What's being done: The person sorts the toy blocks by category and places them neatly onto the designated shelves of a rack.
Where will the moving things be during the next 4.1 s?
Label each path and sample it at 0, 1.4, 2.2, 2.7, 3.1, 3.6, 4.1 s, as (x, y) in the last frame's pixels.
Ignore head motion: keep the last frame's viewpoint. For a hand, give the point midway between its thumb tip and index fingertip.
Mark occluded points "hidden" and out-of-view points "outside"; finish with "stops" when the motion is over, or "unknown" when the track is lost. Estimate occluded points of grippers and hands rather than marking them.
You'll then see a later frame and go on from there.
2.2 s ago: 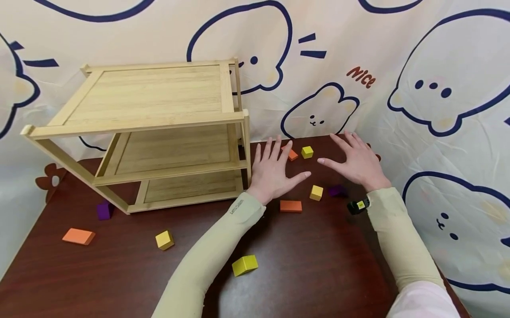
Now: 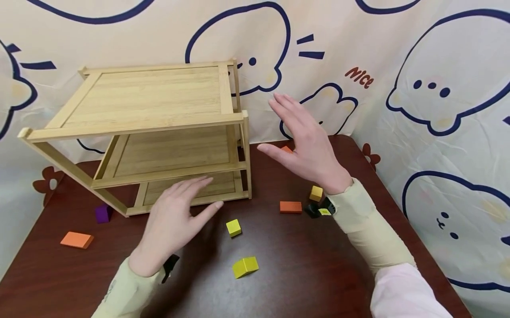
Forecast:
left hand: (212, 192) (66, 213) (81, 198) (99, 201) (104, 206) (104, 208) (101, 210)
right hand: (260, 125) (201, 103) (197, 110) stops

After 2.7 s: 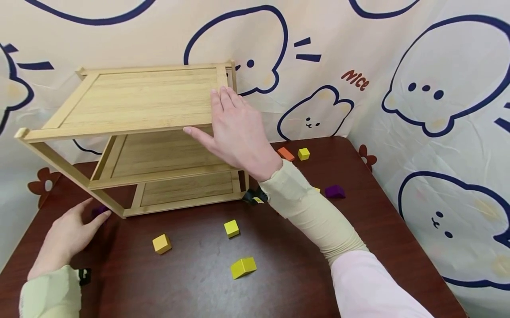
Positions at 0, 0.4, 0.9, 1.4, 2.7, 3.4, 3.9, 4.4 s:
purple wedge block: (100, 213) (100, 213) (101, 213) (102, 213) (86, 204) (73, 196) (67, 189) (42, 186)
left hand: (95, 203) (101, 209) (100, 211) (97, 213) (78, 206) (65, 199) (54, 191) (32, 184)

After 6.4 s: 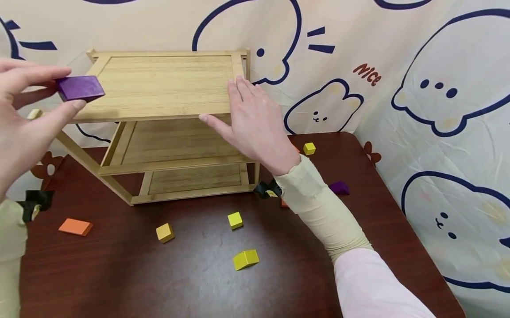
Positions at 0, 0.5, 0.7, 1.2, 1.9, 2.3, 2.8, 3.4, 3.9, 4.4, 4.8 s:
purple wedge block: (80, 89) (89, 83) (93, 87) (95, 89) (101, 96) stops
left hand: (66, 84) (77, 75) (81, 75) (84, 77) (90, 83) (91, 88) (80, 72) (75, 94) (81, 124) (97, 155) (119, 179)

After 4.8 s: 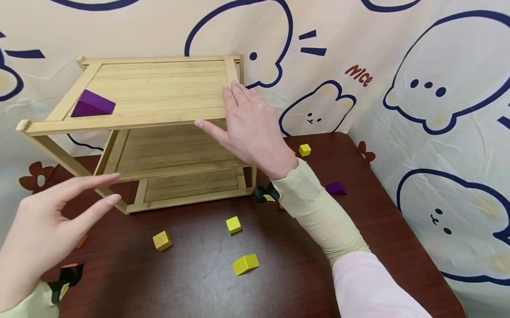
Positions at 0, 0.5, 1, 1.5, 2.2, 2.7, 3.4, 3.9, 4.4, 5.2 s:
orange rectangular block: (82, 241) (82, 241) (82, 241) (82, 241) (69, 240) (69, 238) (73, 232) (81, 226) (88, 226) (104, 219)
left hand: (112, 187) (95, 205) (70, 209) (73, 217) (74, 237) (74, 240) (77, 233) (82, 227) (88, 222) (105, 217)

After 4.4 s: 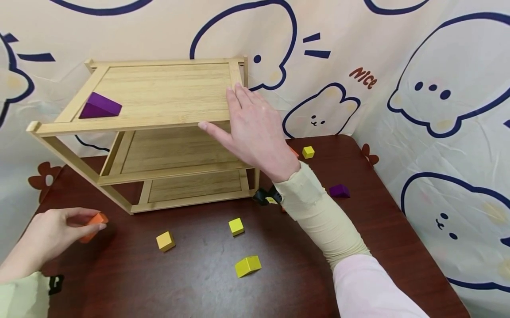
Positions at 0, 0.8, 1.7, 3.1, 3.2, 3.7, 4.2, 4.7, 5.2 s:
orange rectangular block: (95, 225) (110, 218) (120, 214) (131, 202) (132, 201) (136, 193) (135, 185) (138, 176) (140, 167)
left hand: (94, 221) (111, 217) (122, 214) (134, 201) (134, 200) (138, 193) (139, 184) (141, 177) (146, 168)

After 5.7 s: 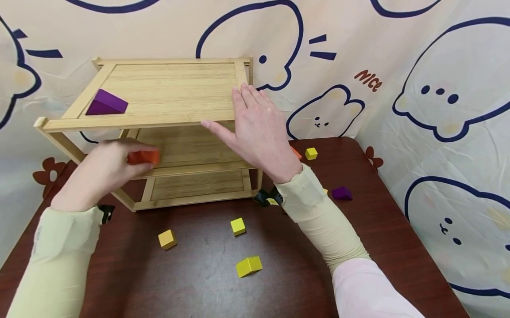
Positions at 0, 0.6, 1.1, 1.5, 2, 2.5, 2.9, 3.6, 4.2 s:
left hand: (148, 159) (149, 158) (150, 158) (151, 156) (155, 163) (166, 180) (175, 200) (172, 221) (174, 231)

